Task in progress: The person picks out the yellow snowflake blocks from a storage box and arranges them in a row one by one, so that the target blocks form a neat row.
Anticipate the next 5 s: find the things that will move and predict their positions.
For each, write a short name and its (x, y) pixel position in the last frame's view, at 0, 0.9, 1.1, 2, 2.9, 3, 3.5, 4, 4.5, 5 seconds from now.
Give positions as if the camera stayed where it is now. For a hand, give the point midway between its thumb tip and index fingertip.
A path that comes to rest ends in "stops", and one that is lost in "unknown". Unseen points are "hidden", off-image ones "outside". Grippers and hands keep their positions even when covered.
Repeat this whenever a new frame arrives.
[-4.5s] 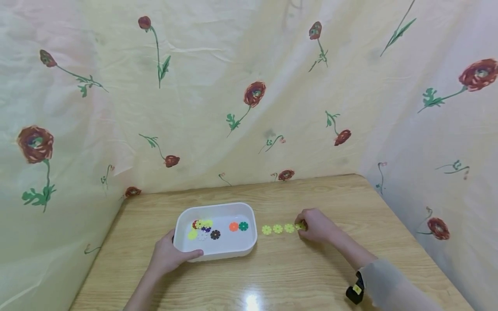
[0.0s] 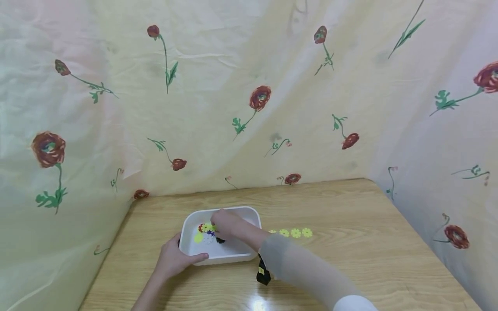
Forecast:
yellow snowflake block: (213, 227) (213, 230) (214, 231) (255, 209) (290, 206) (293, 207) (306, 209) (314, 213) (316, 219) (316, 224)
right hand: (224, 232) (225, 234) (227, 234) (259, 212) (296, 209) (301, 210) (314, 213) (322, 217) (324, 222) (324, 228)

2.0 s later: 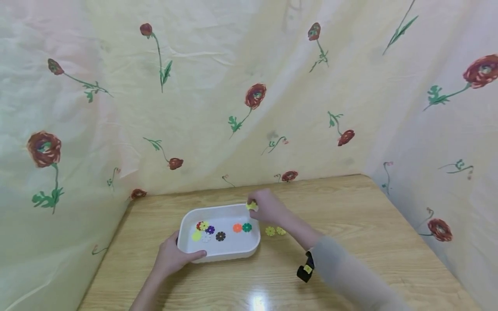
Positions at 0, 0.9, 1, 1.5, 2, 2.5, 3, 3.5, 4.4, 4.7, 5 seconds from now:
yellow snowflake block: (252, 206) (286, 203) (290, 203) (303, 206) (311, 209) (313, 215) (313, 220) (313, 225) stops
right hand: (257, 210) (293, 206) (297, 207) (310, 210) (318, 213) (320, 218) (321, 224) (322, 228) (323, 231) (323, 230) (323, 220)

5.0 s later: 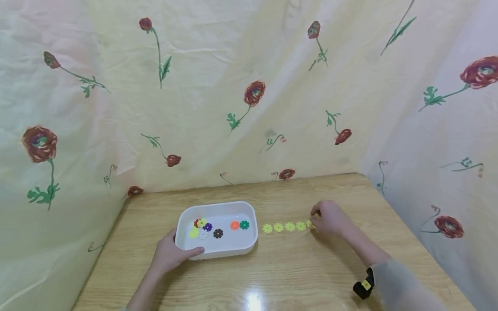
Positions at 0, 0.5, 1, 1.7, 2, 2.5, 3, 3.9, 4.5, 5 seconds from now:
right hand: (319, 217) (300, 204) (277, 196) (254, 199) (245, 203) (234, 208) (225, 215) (214, 226) (208, 230) (213, 231)

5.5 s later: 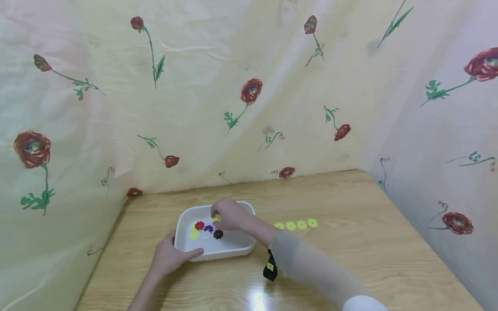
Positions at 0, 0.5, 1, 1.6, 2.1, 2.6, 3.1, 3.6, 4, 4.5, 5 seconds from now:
yellow snowflake block: (217, 219) (229, 210) (253, 196) (268, 197) (278, 200) (287, 202) (297, 205) (304, 208) (310, 212) (315, 215) (319, 219)
right hand: (220, 223) (232, 214) (257, 199) (273, 200) (282, 203) (291, 205) (301, 207) (309, 210) (314, 214) (320, 218) (324, 220)

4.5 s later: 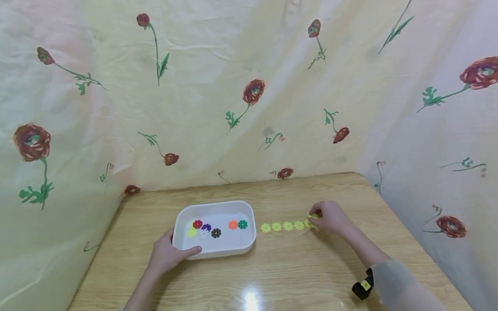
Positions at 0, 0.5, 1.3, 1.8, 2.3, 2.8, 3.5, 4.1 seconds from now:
yellow snowflake block: (314, 216) (318, 219) (320, 222) (320, 223) (321, 224) (321, 224) hidden hidden
right hand: (318, 219) (323, 221) (325, 224) (326, 224) (326, 225) (326, 225) (319, 216) (309, 213)

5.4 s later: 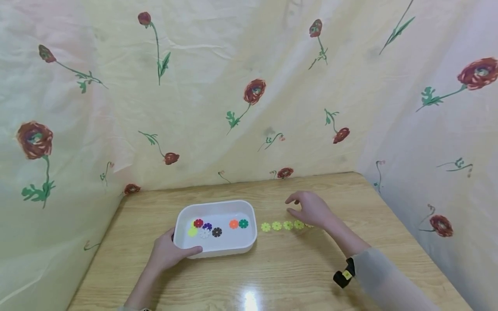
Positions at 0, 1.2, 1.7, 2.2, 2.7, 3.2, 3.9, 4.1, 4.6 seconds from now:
right hand: (295, 208) (265, 201) (252, 204) (238, 208) (222, 216) (211, 222) (205, 229) stops

